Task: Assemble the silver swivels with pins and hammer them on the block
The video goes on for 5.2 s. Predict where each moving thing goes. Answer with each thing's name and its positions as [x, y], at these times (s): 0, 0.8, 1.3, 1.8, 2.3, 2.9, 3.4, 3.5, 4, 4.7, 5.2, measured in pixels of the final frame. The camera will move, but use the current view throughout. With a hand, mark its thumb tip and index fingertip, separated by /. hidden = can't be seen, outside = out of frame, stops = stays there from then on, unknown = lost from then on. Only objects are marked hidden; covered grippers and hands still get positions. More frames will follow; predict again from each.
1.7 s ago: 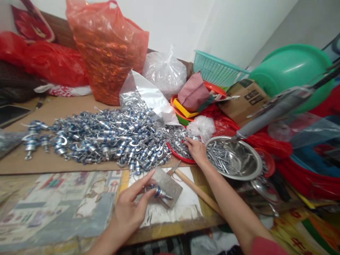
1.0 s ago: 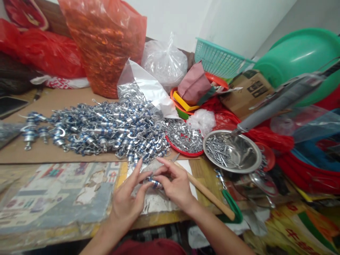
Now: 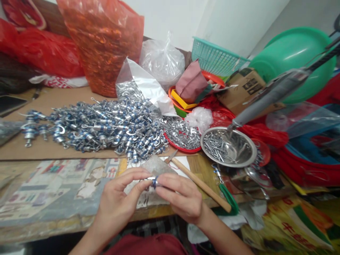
silver and blue swivel hook: [154, 183] [158, 194] [156, 193] [153, 194] [160, 189] [157, 185] [155, 185] [155, 185] [157, 186] [157, 187] [152, 181]
hammer with wooden handle: [199, 181] [199, 181] [199, 181] [199, 181] [199, 181] [199, 181] [199, 181] [199, 181] [195, 177] [195, 188] [197, 181]
left hand: [149, 180]/[151, 180] [150, 194]/[159, 196] [150, 188]/[154, 187] [148, 186]/[148, 178] [159, 185]/[147, 167] [155, 182]/[141, 169] [155, 182]/[140, 169] [155, 182]/[140, 170] [155, 182]/[139, 170] [156, 182]/[139, 168] [152, 180]/[151, 178]
right hand: [168, 196]/[154, 192] [164, 201]/[158, 192] [163, 205]/[152, 200] [153, 200]/[155, 193] [185, 158]/[179, 155] [179, 150]/[176, 151] [154, 177]/[151, 178] [154, 175]/[150, 176] [188, 175]/[187, 169] [190, 189]/[183, 173] [162, 199]/[167, 166]

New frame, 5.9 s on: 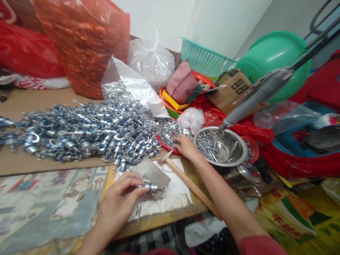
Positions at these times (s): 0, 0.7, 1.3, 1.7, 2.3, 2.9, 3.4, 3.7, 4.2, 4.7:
silver and blue swivel hook: [150, 187] [149, 186] [150, 190] [149, 188] [147, 193] [147, 193] [144, 191] stops
left hand: [146, 185]/[146, 188] [146, 187]/[144, 176] [144, 188]/[148, 187] [145, 189]/[147, 191] [145, 190]/[145, 186] [146, 190]/[136, 172] stops
right hand: [175, 143]/[172, 139] [152, 180]/[146, 182] [154, 197]/[151, 189] [158, 202]/[149, 198] [159, 199]/[145, 194] [181, 141]/[181, 140] [148, 188]/[144, 192] [150, 190]/[140, 194] [158, 189]/[147, 190] [186, 187]/[180, 172]

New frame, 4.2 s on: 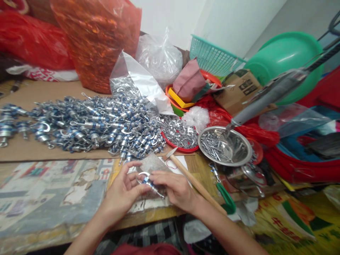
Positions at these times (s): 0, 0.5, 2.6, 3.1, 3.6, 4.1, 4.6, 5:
silver and blue swivel hook: [150, 184] [151, 183] [156, 187] [158, 185] [158, 186] [157, 188] [159, 186] [152, 185]
left hand: [152, 184]/[141, 165] [152, 184]/[142, 165] [153, 185]/[153, 181] [153, 182]/[155, 184] [155, 186]/[152, 170] [155, 190]/[158, 185] [155, 185]/[156, 185] [155, 188]/[145, 169]
right hand: [165, 182]/[154, 182] [192, 182]/[186, 167] [185, 145]/[180, 134] [186, 138]/[181, 136] [163, 177]/[160, 167] [164, 191]/[167, 172] [169, 195]/[157, 194] [159, 184]/[157, 181]

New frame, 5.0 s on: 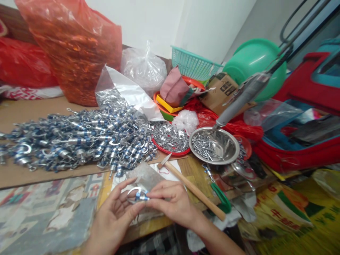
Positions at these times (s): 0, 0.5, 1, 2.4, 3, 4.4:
silver and blue swivel hook: [142, 196] [147, 199] [145, 197] [142, 197] [146, 199] outside
right hand: [150, 194]/[147, 191] [172, 142]/[173, 141] [157, 180]/[150, 179] [147, 189]/[141, 193] [181, 183]/[177, 172] [173, 147]/[172, 144]

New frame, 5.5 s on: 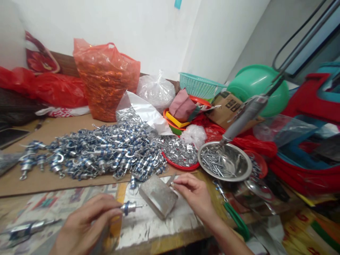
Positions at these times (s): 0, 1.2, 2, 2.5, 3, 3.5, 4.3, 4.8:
silver and blue swivel hook: [128, 208] [161, 201] [161, 218] [160, 214] stops
hammer with wooden handle: [195, 205] [195, 205] [195, 205] [195, 205] [195, 205] [195, 205] [204, 201] [200, 210]
left hand: [126, 207]/[129, 209] [157, 199]/[159, 206] [163, 220]/[154, 193] [158, 203]/[146, 184] [153, 203]/[139, 183] [152, 205]/[137, 184] [153, 205]/[135, 183] [153, 205]/[149, 194]
right hand: [175, 184]/[173, 184] [169, 213]/[159, 210] [165, 215]/[169, 219] [180, 156]/[181, 153] [177, 174]/[174, 177] [155, 201]/[149, 201] [198, 207]/[190, 190] [191, 209]/[185, 192]

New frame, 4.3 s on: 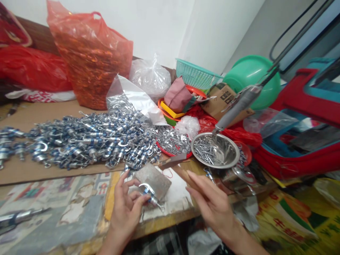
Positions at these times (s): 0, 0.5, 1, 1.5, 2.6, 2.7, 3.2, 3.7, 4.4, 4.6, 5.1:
silver and blue swivel hook: [152, 198] [152, 198] [154, 192] [156, 192] [152, 196] [153, 196] [152, 200] [152, 198] stops
hammer with wooden handle: [195, 186] [191, 194] [190, 188] stops
left hand: [147, 192]/[128, 172] [147, 192]/[143, 182] [151, 192]/[152, 194] [150, 194]/[151, 191] [148, 192]/[150, 195] [149, 193]/[149, 195] [150, 198]/[143, 181] [150, 192]/[140, 176] stops
right hand: [190, 191]/[183, 176] [182, 194]/[177, 179] [175, 150]/[175, 149] [166, 165]/[163, 164] [163, 201]/[153, 198] [165, 200]/[153, 197] [159, 194]/[156, 193] [173, 146]/[174, 144] [156, 186]/[149, 191] [156, 197]/[149, 200] [163, 199]/[151, 198]

